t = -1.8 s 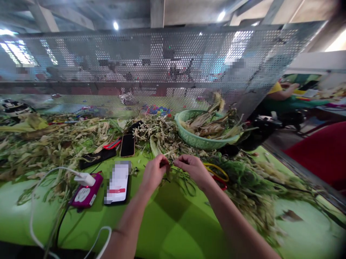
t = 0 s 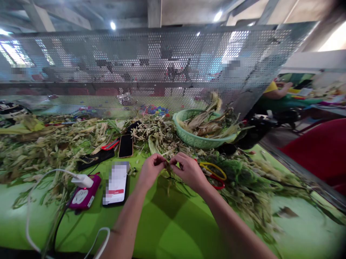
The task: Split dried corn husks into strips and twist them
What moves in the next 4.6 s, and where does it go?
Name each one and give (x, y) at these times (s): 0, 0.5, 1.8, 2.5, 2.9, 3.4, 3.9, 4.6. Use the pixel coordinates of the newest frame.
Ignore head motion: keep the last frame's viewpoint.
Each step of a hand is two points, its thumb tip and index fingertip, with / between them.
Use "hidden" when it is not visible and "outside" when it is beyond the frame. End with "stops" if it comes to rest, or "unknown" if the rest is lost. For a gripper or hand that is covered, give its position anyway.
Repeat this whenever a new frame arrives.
left hand: (168, 164)/(166, 161) (167, 165)/(167, 162) (166, 162)/(171, 161) (166, 162)/(169, 162) (164, 162)/(169, 162) (165, 162)/(167, 161) (162, 159)/(160, 159) (165, 158)/(164, 158)
right hand: (173, 165)/(171, 167) (172, 166)/(169, 163) (170, 164)/(169, 161) (175, 162)/(171, 161) (174, 160)/(170, 156) (173, 160)/(173, 162) (174, 162)/(174, 165) (173, 159)/(173, 162)

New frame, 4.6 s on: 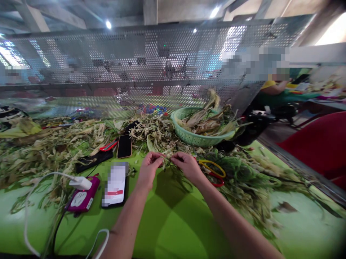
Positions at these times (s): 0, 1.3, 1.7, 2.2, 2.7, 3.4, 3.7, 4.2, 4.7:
left hand: (163, 157)/(162, 157) (170, 170)/(175, 170) (166, 166)/(167, 164) (166, 164)/(163, 162) (168, 164)/(164, 161) (166, 166)/(166, 160) (167, 167)/(166, 160) (165, 167)/(164, 160) (164, 165)/(164, 160)
right hand: (171, 158)/(171, 161) (173, 159)/(175, 164) (171, 163)/(170, 165) stops

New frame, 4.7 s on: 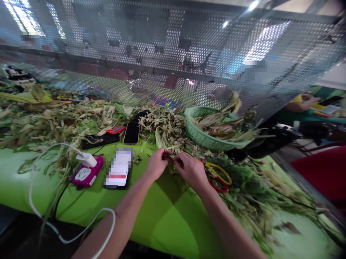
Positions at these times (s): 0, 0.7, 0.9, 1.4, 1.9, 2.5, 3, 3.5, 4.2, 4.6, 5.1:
left hand: (171, 159)/(172, 155) (170, 162)/(172, 159) (171, 162)/(172, 160) (170, 161)/(172, 160) (170, 162)/(171, 161) (171, 160)/(172, 158) (170, 161)/(172, 159) (169, 160)/(170, 159) (167, 162)/(169, 161) stops
right hand: (178, 161)/(177, 162) (176, 160)/(175, 161) (176, 160)/(175, 161) (176, 161)/(175, 160) (177, 160)/(175, 160) (177, 159)/(176, 159) (176, 160)/(175, 160) (178, 167)/(176, 167) (185, 161)/(180, 156) (183, 157)/(183, 158) (188, 154)/(193, 158)

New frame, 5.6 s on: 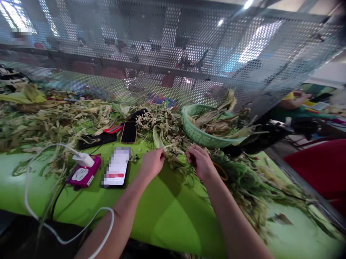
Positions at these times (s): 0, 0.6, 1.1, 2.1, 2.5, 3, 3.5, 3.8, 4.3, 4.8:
small bundle of corn husk strips: (168, 155) (172, 156) (172, 156) (174, 154) (170, 152) (167, 150) (154, 141) (155, 144) (168, 151) (171, 153)
left hand: (164, 158)/(166, 158) (171, 154)/(170, 154) (172, 156)/(172, 154) (175, 157)/(173, 156) (169, 149)/(167, 149) (166, 146)/(164, 143) (153, 138)/(150, 137) (157, 140)/(156, 141) (168, 149)/(167, 148) (171, 156)/(174, 155)
right hand: (187, 148)/(189, 151) (176, 156)/(176, 157) (175, 156)/(175, 156) (177, 153)/(178, 154) (178, 154)/(177, 149) (174, 158)/(170, 152) (175, 162)/(175, 162) (185, 149)/(186, 143) (173, 157)/(172, 146) (175, 154)/(174, 149)

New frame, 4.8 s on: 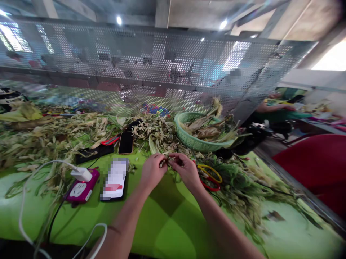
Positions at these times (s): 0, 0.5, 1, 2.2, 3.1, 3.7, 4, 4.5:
scissors with red and yellow handles: (204, 173) (204, 173) (204, 173) (200, 181) (192, 187) (195, 182) (190, 179) (207, 182)
left hand: (166, 164)/(169, 162) (171, 167)/(173, 168) (168, 163)/(169, 164) (166, 160)/(166, 161) (169, 164)/(169, 166) (169, 162)/(168, 163) (166, 159)/(167, 157) (169, 159)/(165, 156)
right hand: (170, 161)/(169, 157) (176, 156)/(177, 159) (195, 154)/(194, 148) (199, 187)/(192, 173) (186, 192)/(183, 177) (188, 185)/(188, 177) (194, 182)/(189, 171) (169, 155)/(171, 159)

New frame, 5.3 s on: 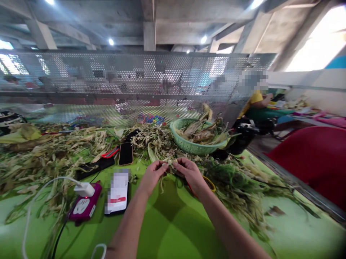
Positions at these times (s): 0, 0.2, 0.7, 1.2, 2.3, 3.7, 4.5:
right hand: (174, 162)/(175, 166) (174, 162)/(175, 167) (172, 163)/(175, 168) (174, 161)/(174, 165) (175, 161)/(177, 164) (171, 168)/(170, 170) (169, 167)/(170, 169)

